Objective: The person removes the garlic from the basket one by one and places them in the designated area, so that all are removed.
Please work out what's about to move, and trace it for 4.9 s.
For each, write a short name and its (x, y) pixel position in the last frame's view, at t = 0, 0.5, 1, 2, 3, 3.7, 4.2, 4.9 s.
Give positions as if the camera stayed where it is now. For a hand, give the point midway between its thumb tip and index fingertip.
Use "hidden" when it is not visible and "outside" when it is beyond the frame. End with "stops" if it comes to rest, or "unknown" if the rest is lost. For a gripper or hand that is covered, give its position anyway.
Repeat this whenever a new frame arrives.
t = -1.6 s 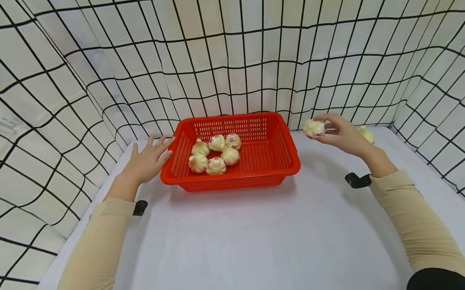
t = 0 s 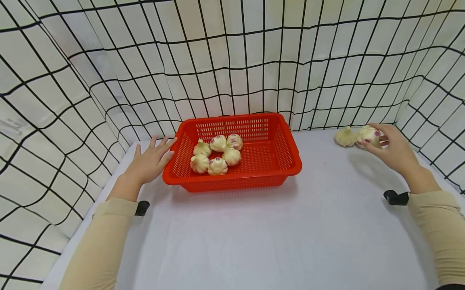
white garlic bulb with purple streaks: (368, 135) (384, 134) (392, 139) (390, 142) stops
right hand: (356, 135) (372, 132) (381, 134) (379, 137) (380, 139) (380, 139) (382, 136) (383, 123)

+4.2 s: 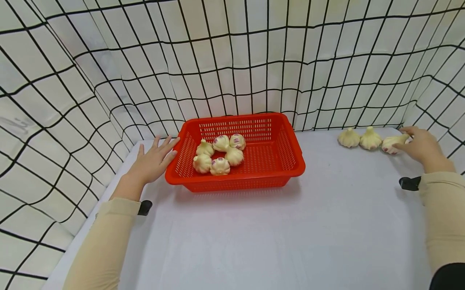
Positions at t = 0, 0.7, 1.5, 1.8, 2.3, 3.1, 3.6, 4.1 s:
right hand: (388, 137) (389, 124) (354, 117) (340, 116) (313, 113) (272, 115) (249, 127) (234, 134)

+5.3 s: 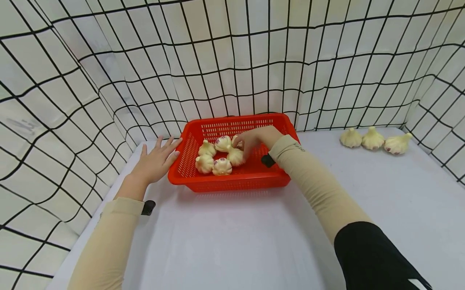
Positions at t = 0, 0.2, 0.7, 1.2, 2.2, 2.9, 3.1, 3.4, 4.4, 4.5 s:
cream-white garlic bulb: (235, 157) (235, 157) (236, 158) (237, 158) (241, 144) (247, 139) (252, 137) (259, 137) (301, 132) (305, 132)
right hand: (229, 155) (228, 156) (229, 157) (229, 157) (233, 144) (242, 138) (247, 138) (254, 137) (296, 133) (300, 133)

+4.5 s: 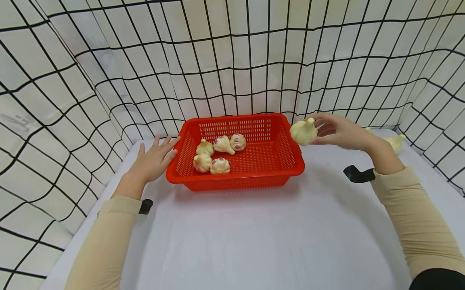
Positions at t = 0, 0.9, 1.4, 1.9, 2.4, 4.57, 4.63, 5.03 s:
cream-white garlic bulb: (303, 132) (338, 135) (358, 138) (385, 141) (395, 146) (402, 157) stops
right hand: (298, 133) (333, 136) (355, 138) (380, 141) (394, 147) unknown

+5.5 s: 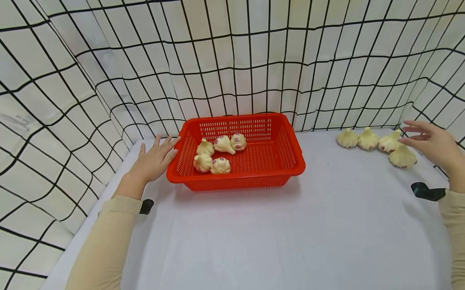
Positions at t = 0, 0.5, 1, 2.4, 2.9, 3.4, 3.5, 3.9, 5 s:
right hand: (392, 129) (353, 123) (321, 113) (253, 108) (235, 121) (228, 134) (228, 135) (226, 138) (237, 141)

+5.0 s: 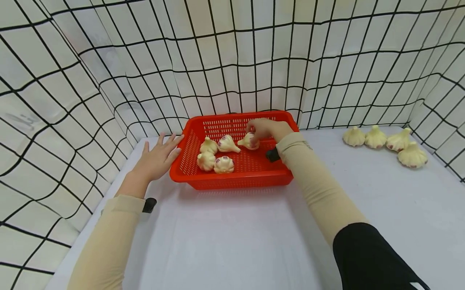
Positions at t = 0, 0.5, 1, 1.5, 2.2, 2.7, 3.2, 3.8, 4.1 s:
white garlic bulb with purple base: (250, 142) (251, 141) (252, 139) (251, 136) (259, 132) (270, 133) (289, 129) (309, 129) (318, 131)
right hand: (241, 140) (242, 140) (244, 138) (243, 135) (254, 132) (266, 134) (284, 130) (303, 131) (312, 133)

